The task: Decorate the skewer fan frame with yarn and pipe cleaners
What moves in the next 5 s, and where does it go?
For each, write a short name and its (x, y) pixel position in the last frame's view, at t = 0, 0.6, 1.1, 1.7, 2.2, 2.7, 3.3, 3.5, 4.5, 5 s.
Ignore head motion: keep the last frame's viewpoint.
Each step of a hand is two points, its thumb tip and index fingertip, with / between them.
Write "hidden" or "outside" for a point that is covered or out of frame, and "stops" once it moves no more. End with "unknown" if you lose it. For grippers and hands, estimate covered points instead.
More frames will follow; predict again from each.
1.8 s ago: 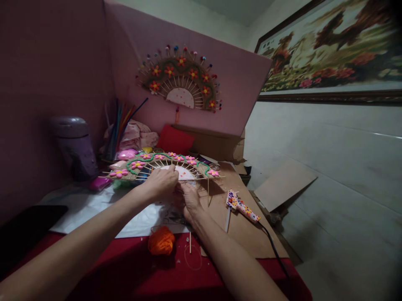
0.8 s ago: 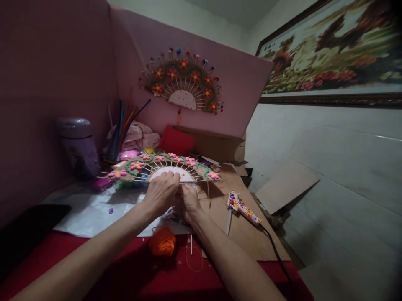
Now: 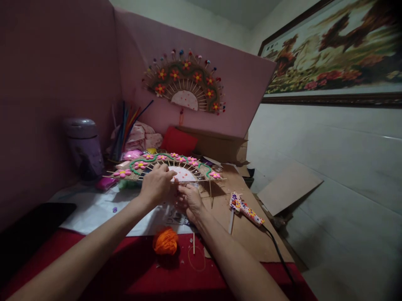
left hand: (173, 179)/(174, 179) (174, 177)/(175, 180) (179, 184)/(178, 187) (175, 188)/(175, 195) (181, 185)/(181, 187) (182, 186)/(181, 186) stops

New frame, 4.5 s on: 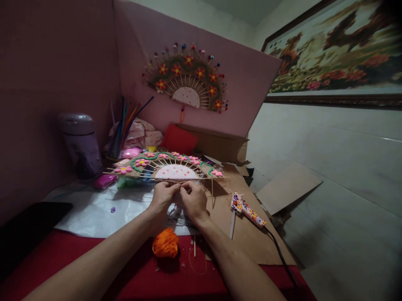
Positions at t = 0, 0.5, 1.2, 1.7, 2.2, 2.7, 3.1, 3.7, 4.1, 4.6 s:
right hand: (183, 187)/(180, 189) (184, 185)/(183, 183) (183, 184)/(182, 184) (183, 184)/(181, 183) (181, 182)/(180, 181) (179, 182)/(179, 182) (182, 180)/(180, 178) (182, 176)/(183, 177) (181, 178)/(182, 177) (180, 187)/(181, 187)

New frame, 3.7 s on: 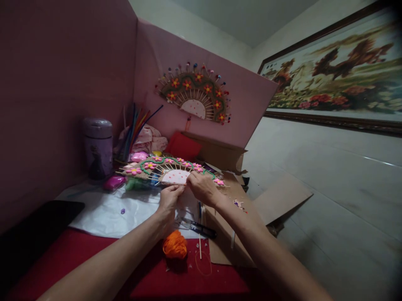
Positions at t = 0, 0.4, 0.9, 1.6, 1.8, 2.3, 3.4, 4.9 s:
floral hot glue gun: (241, 207) (241, 207) (241, 207) (241, 207) (241, 207) (241, 207) (241, 207) (227, 204)
right hand: (190, 181)/(189, 182) (188, 183)/(189, 182) (187, 191)/(188, 191) (188, 190)/(188, 193) (187, 191)/(186, 193) (185, 190)/(184, 193) (201, 190)/(199, 192) (228, 210)/(224, 206)

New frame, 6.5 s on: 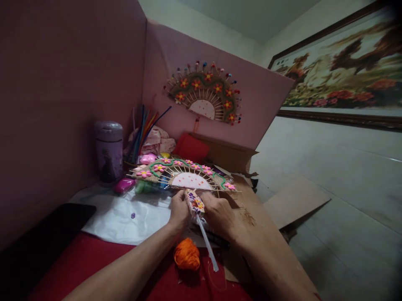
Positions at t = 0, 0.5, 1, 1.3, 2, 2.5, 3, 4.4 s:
floral hot glue gun: (197, 203) (198, 203) (200, 202) (203, 203) (211, 203) (214, 204) (201, 203) (226, 207)
right hand: (203, 206)/(202, 205) (208, 204)/(205, 205) (207, 204)/(206, 205) (211, 207)/(209, 206) (221, 209)/(218, 207) (223, 209)/(220, 207) (211, 206)/(208, 207) (231, 213)/(232, 211)

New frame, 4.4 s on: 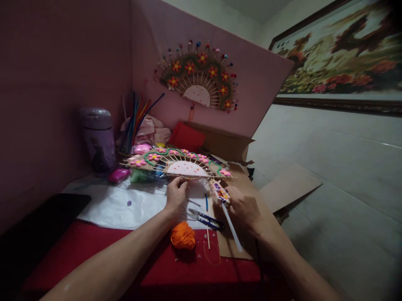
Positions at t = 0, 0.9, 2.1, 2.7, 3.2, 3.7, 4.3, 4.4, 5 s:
floral hot glue gun: (220, 192) (254, 218) stops
left hand: (189, 182)/(190, 183) (190, 181)/(190, 181) (192, 178)/(190, 183) (191, 177)/(189, 180) (190, 177)/(188, 180) (190, 176)/(188, 181) (185, 176)/(186, 179) (184, 176)/(185, 178) (178, 171)/(180, 182)
right hand: (225, 198)/(226, 197) (209, 180)/(206, 173) (203, 178)/(202, 175) (201, 177)/(201, 175) (200, 177)/(201, 177) (200, 176)/(201, 176) (202, 176)/(202, 174) stops

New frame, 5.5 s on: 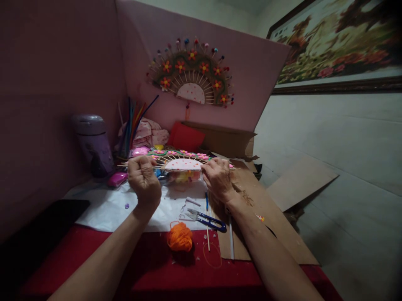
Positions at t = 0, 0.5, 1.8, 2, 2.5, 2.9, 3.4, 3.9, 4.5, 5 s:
long bamboo skewer: hidden hidden (208, 192) (208, 192) (208, 192) (208, 192) (208, 192) (207, 186) (233, 181) (211, 167)
beaded orange yarn tassel: (190, 177) (190, 177) (187, 185) (192, 184) (189, 184) (188, 184) (190, 186) (189, 184) (191, 185) (191, 189)
left hand: (146, 158)/(152, 165) (176, 169)/(172, 175) (173, 164)/(174, 165) (172, 164)/(174, 166) (174, 166)/(175, 167) (173, 166)/(175, 168) (173, 166)/(177, 169) (170, 162)/(172, 164) (173, 166)/(175, 169) (175, 168)/(180, 171)
right hand: (203, 172)/(201, 169) (202, 172)/(201, 168) (208, 172)/(206, 170) (209, 172)/(207, 170) (207, 172)/(207, 170) (216, 172)/(211, 166) (215, 181)/(210, 179) (209, 192)/(211, 190) (221, 183)/(222, 180) (203, 171)/(206, 172)

